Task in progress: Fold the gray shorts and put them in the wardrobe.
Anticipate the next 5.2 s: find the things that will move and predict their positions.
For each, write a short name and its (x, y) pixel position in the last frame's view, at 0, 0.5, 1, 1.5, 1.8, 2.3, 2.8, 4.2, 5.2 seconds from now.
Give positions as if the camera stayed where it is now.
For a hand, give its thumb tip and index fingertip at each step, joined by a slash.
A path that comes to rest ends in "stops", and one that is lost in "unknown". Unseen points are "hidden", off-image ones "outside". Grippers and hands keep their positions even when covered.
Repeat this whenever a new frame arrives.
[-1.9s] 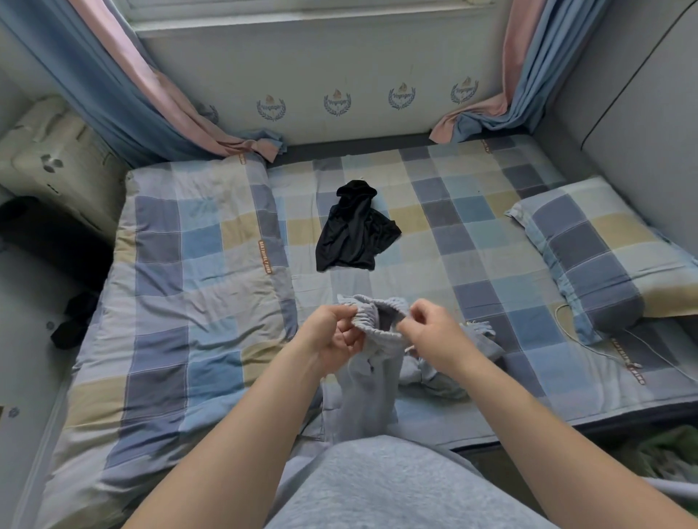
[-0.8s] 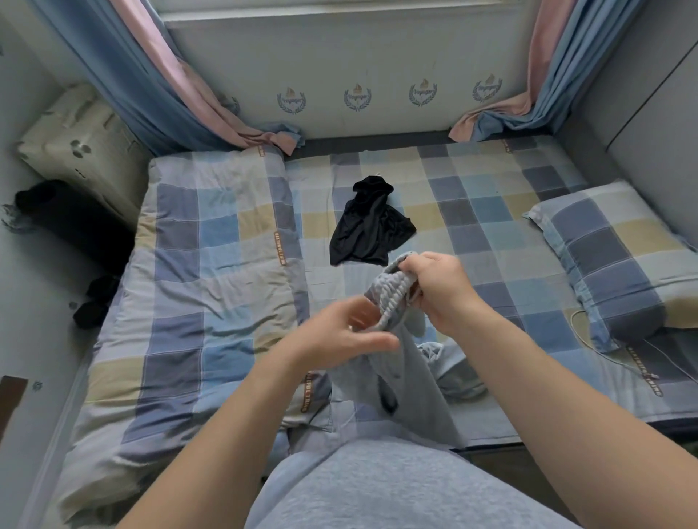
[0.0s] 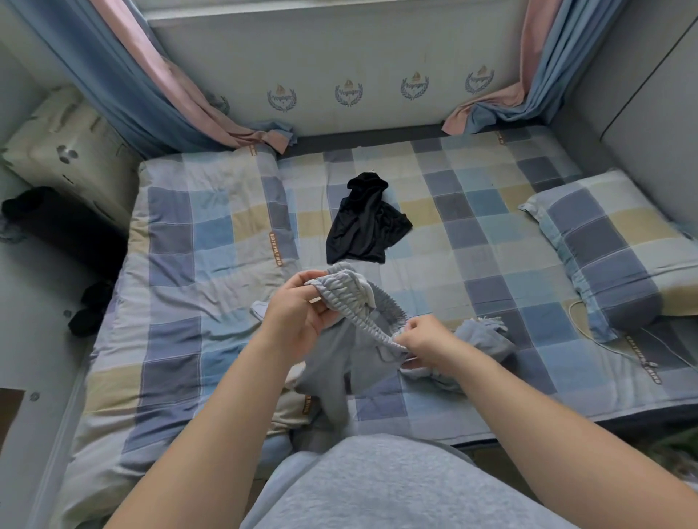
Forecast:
gray shorts: (347, 340) (367, 349) (365, 368) (358, 359) (367, 346) (360, 336) (359, 310) (369, 311) (371, 325)
left hand: (325, 294)/(325, 280) (335, 297)/(346, 310) (248, 348)/(257, 347) (258, 322)/(260, 312) (268, 323)/(276, 303) (230, 302)/(230, 290) (225, 266)/(239, 253) (325, 206)/(337, 211) (334, 247)/(341, 231)
right hand: (396, 343)/(404, 339) (399, 328)/(401, 332) (475, 321)/(478, 324) (444, 333)/(449, 332) (465, 295)/(477, 308) (498, 289)/(493, 283) (493, 254)/(482, 246) (400, 208)/(409, 210) (404, 262)/(385, 268)

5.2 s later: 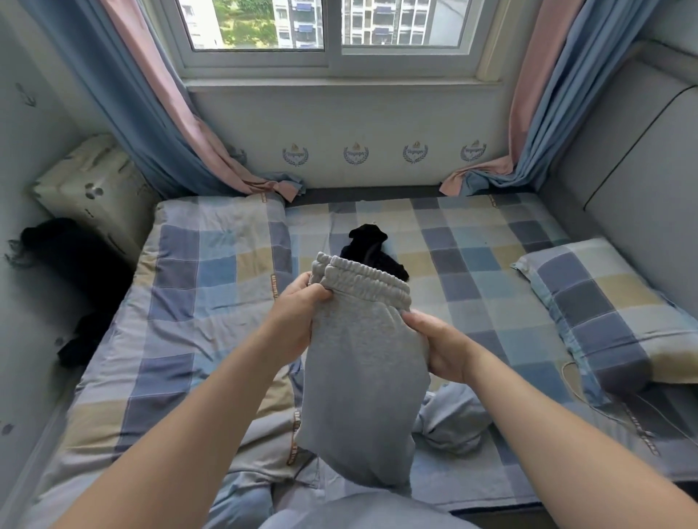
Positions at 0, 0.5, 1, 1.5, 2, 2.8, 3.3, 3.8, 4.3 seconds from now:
gray shorts: (362, 371) (371, 330) (364, 330) (357, 449) (354, 430) (358, 424) (354, 445) (328, 486) outside
left hand: (333, 294)/(340, 280) (342, 293)/(342, 278) (331, 344)/(331, 333) outside (332, 426)/(332, 421) (341, 428)/(312, 430) (334, 452)/(323, 452) (305, 466)/(294, 467) (321, 504)/(320, 497)
right hand: (395, 313)/(378, 317) (393, 299)/(406, 287) (393, 343)/(392, 332) outside/(378, 514) (372, 422)/(377, 423) (383, 434)/(407, 442) (374, 455)/(379, 459) (359, 481)/(359, 491) outside

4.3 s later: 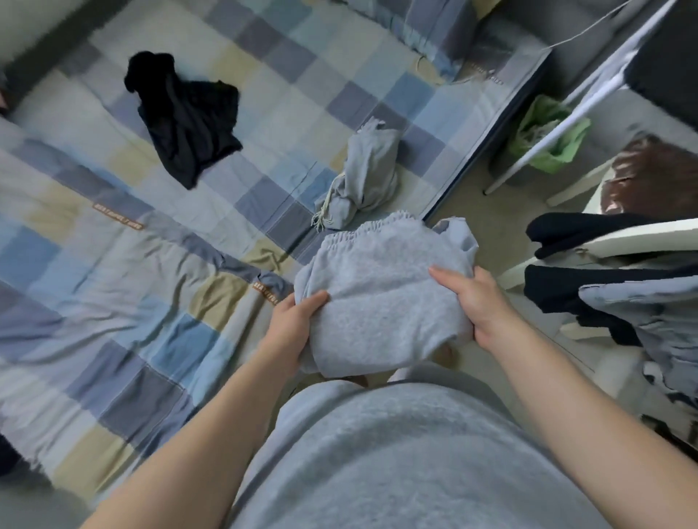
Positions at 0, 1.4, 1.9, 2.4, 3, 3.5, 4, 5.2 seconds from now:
gray shorts: (384, 297) outside outside outside outside outside outside outside
left hand: (328, 293)/(324, 292) outside outside outside outside outside outside outside
right hand: (428, 272)/(429, 266) outside outside outside outside outside outside outside

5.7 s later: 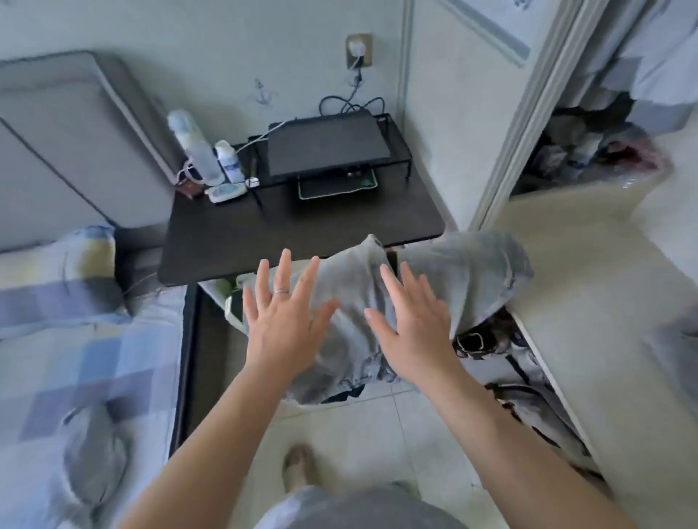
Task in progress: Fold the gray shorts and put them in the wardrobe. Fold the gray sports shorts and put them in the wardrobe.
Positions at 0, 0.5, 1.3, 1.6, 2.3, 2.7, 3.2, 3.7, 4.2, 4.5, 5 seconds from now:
gray drawstring sports shorts: (87, 464) (87, 464) (87, 464) (87, 464) (69, 477) outside outside outside outside outside outside
left hand: (332, 298)/(314, 260) outside outside outside outside outside outside outside outside outside outside
right hand: (368, 305)/(383, 262) (6, 455)/(14, 397) outside outside/(42, 528) (84, 519)/(67, 523) outside outside outside outside outside outside

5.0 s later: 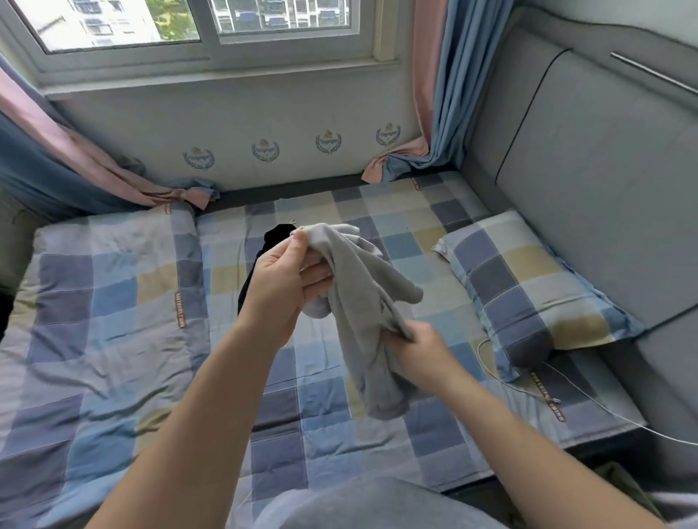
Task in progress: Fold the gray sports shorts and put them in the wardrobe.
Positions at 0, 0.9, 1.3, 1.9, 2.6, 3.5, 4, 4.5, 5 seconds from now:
gray drawstring sports shorts: (362, 311) (342, 387) (345, 356) (401, 367) (355, 398) (334, 416) (329, 400) (333, 385) (334, 381)
left hand: (303, 231)/(332, 240) (346, 287)/(356, 308) (336, 332)/(326, 289) (386, 348)/(385, 327) (226, 398)/(237, 399) (206, 416)/(215, 413) (218, 394)/(214, 388) (228, 358)/(229, 370) (259, 346)/(275, 352)
right hand: (384, 332)/(377, 339) (344, 367)/(352, 316) (387, 292)/(376, 299) (371, 291)/(373, 288) (484, 345)/(472, 339) (479, 351)/(466, 347) (448, 339)/(445, 340) (446, 322)/(452, 329) (398, 310)/(408, 325)

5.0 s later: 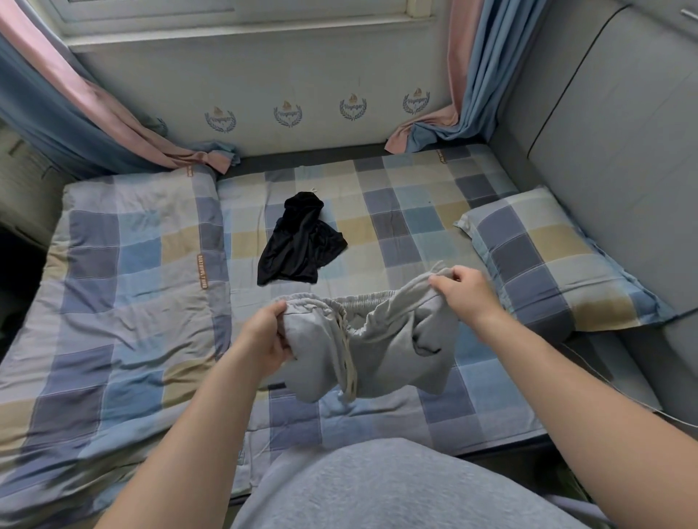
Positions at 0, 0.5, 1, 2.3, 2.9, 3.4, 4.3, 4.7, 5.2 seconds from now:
gray drawstring sports shorts: (362, 340) (371, 341) (347, 332) (353, 282) (340, 401) (339, 379) (337, 396) (313, 453) outside
left hand: (288, 303)/(302, 310) (368, 313)/(358, 286) (331, 293)/(346, 275) (294, 289)/(313, 273) (305, 485)/(314, 477) (310, 371)/(316, 368) (318, 395)/(305, 401) (290, 426)/(277, 434) (357, 488)/(353, 469)
right hand: (428, 276)/(437, 292) (374, 285)/(356, 286) (408, 298)/(416, 273) (391, 271)/(382, 272) (384, 468)/(374, 470) (361, 349)/(363, 352) (349, 391)/(358, 393) (344, 447)/(341, 450) outside

